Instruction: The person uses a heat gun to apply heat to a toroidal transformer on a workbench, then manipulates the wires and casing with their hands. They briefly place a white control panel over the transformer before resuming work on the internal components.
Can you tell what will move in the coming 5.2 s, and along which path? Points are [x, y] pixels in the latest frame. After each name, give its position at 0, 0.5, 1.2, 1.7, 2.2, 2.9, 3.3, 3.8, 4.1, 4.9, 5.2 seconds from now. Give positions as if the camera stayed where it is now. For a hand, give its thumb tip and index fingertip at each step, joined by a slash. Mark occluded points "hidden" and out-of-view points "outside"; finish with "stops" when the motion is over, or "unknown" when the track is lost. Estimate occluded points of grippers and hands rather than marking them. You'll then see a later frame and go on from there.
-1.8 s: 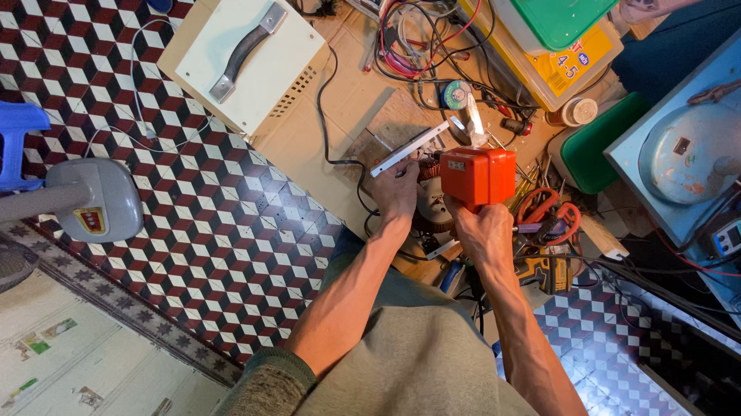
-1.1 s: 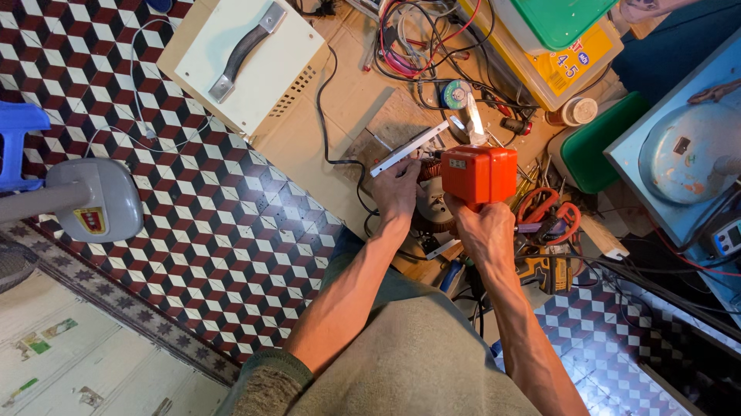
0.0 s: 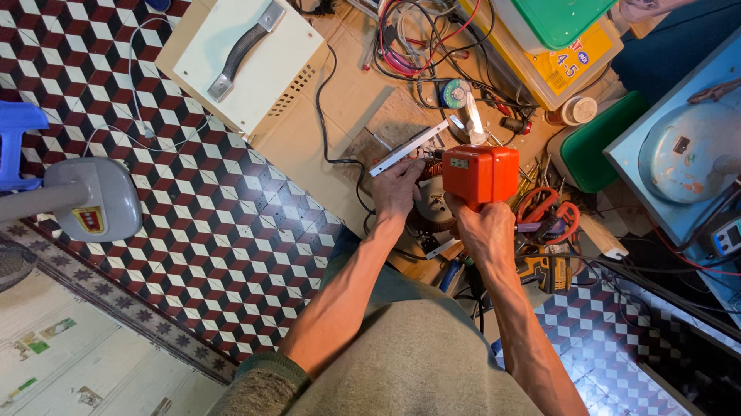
orange soldering gun: [480, 177] [481, 181] [482, 184] [542, 226] [552, 262] [537, 279] [540, 236] [549, 228] [555, 230] [543, 228] [545, 228]
white open chassis with toroidal transformer and socket panel: [430, 199] [428, 200] [426, 200] [427, 188] [421, 182] [427, 185] [427, 178] [418, 173] stops
left hand: [421, 161]/[422, 163] [418, 161]/[419, 162] [410, 164]/[410, 162] [406, 163]/[403, 131] [388, 140]/[415, 121] [461, 131]/[490, 138] [486, 186]/[481, 172] [485, 200]/[482, 179] [492, 191]/[495, 163] [491, 191]/[496, 177] [488, 198]/[495, 184]
right hand: [449, 195]/[458, 206] [449, 199]/[458, 204] [449, 202]/[457, 203] [498, 234]/[517, 220] [510, 257]/[513, 251] [502, 265]/[501, 263] [509, 235]/[505, 236] [522, 232]/[514, 230] [525, 233]/[519, 232] [517, 232]/[508, 234] [519, 231]/[511, 232]

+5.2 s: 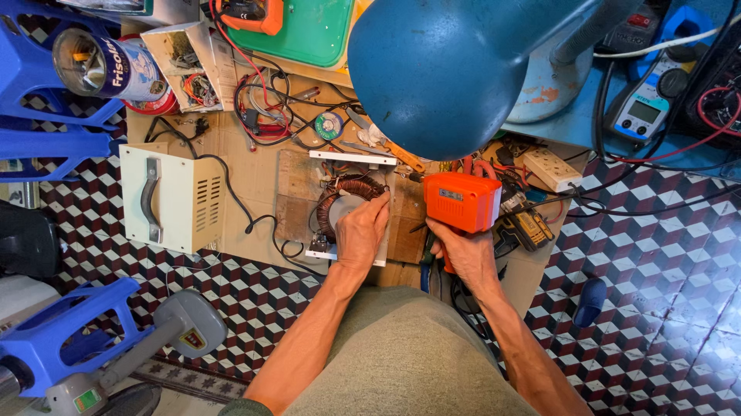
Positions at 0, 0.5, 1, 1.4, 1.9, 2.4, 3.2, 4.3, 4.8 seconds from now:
orange soldering gun: [461, 205] [458, 204] [467, 220] [477, 261] [488, 250] [471, 247] stops
left hand: [388, 209]/[388, 193] [387, 208]/[385, 189] [373, 196]/[379, 180] [371, 194]/[379, 183] [332, 202]/[338, 186] [348, 216]/[344, 198] [357, 207]/[356, 198] [358, 202]/[362, 197] [354, 202]/[359, 194]
right hand: [431, 223]/[433, 224] [429, 224]/[430, 224] [438, 244]/[454, 221] [498, 274]/[515, 257] [475, 271]/[511, 265] [409, 225]/[411, 220] [380, 204]/[381, 195] [380, 207]/[380, 191] [374, 204]/[370, 186]

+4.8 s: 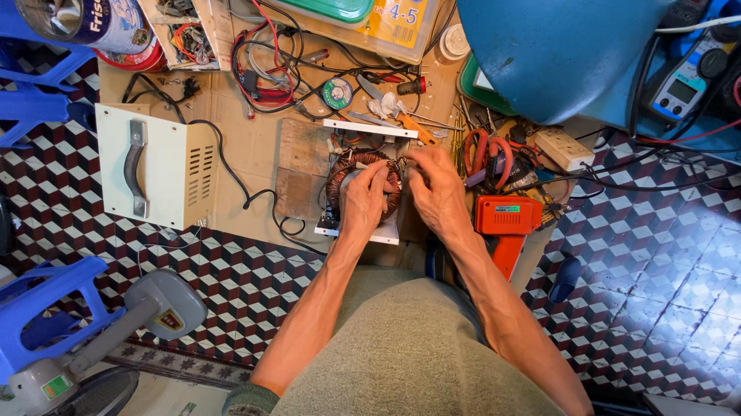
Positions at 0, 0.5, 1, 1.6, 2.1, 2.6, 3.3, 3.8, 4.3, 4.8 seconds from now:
white open chassis with toroidal transformer and socket panel: [364, 184] [364, 184] [353, 184] [346, 185] [346, 186] [349, 185] [371, 188] stops
left hand: [386, 170]/[388, 162] [376, 198]/[377, 180] [376, 162]/[374, 161] [371, 162]/[372, 158] [377, 160]/[378, 156] [384, 159]/[383, 154] [387, 175]/[392, 165] [388, 170]/[396, 163] stops
right hand: [412, 174]/[408, 154] [418, 180]/[421, 172] [390, 187]/[396, 177] [374, 181]/[389, 170] [379, 181]/[385, 169] [381, 180]/[384, 169] [400, 171]/[405, 157] [394, 160]/[405, 161] stops

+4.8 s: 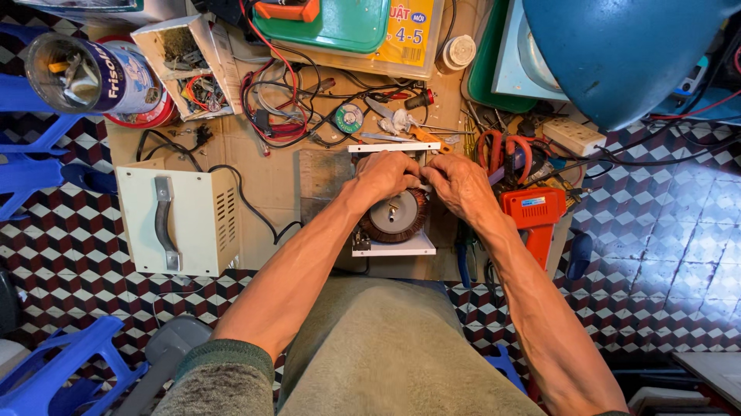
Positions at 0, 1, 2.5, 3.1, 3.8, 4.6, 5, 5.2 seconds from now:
white open chassis with toroidal transformer and socket panel: [393, 202] [394, 205] [395, 205] [391, 202] [391, 201] [409, 212] stops
left hand: [418, 185]/[419, 177] [420, 186]/[420, 178] [427, 187]/[420, 170] [424, 182]/[416, 176] [418, 177]/[414, 175] [414, 175]/[417, 166] [392, 183]/[393, 173] [393, 184]/[395, 175]
right hand: [425, 172]/[431, 172] [434, 192]/[428, 164] [436, 185]/[435, 175] [435, 184]/[432, 168] [441, 169]/[436, 156] [433, 187]/[432, 176] stops

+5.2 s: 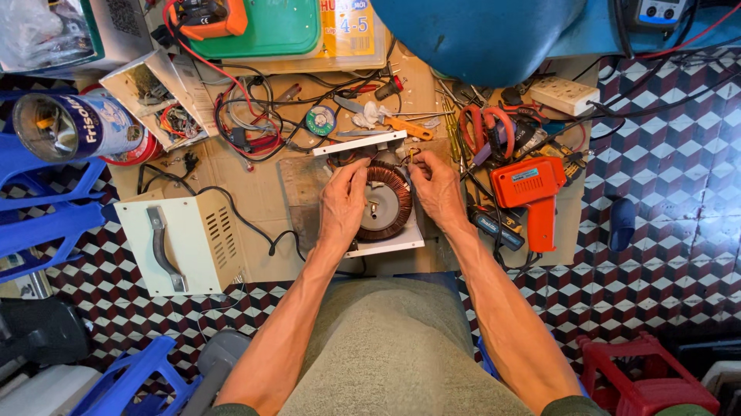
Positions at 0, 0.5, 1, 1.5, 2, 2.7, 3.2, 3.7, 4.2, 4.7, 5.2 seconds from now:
left hand: [363, 170]/[368, 162] [345, 181]/[349, 171] [337, 192]/[343, 182] [341, 198]/[344, 189] [343, 196]/[346, 187] [344, 190]/[347, 182] [358, 187]/[360, 176] [377, 172]/[379, 161] [373, 174]/[374, 165] [396, 158]/[398, 147] [404, 169]/[399, 156]
right hand: [412, 166]/[414, 163] [425, 160]/[425, 160] [431, 153]/[431, 155] [430, 153]/[431, 153] [427, 156]/[429, 153] [433, 159]/[431, 155] [440, 159]/[435, 155] [434, 167]/[429, 164] [438, 160]/[431, 157] [432, 145]/[425, 140] [423, 164]/[419, 161]

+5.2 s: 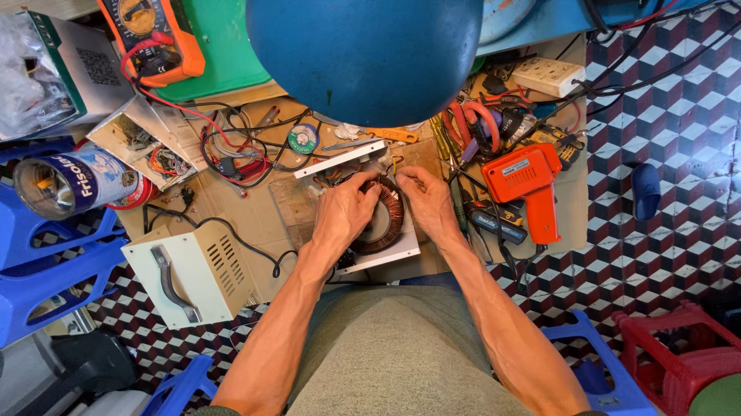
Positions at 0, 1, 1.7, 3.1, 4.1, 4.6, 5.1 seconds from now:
white open chassis with toroidal transformer and socket panel: [359, 209] [366, 210] [359, 208] [362, 209] [372, 248] [379, 253] [380, 252]
left hand: [377, 189]/[373, 175] [376, 179]/[384, 176] [379, 175]/[381, 174] [308, 181]/[298, 153] [345, 298]/[357, 267] [349, 307]/[361, 278] [353, 305]/[365, 281]
right hand: [401, 179]/[399, 175] [394, 169]/[394, 170] [400, 162]/[396, 158] [417, 220]/[424, 217] [422, 242]/[415, 236] [427, 240]/[421, 234] [430, 239]/[423, 234]

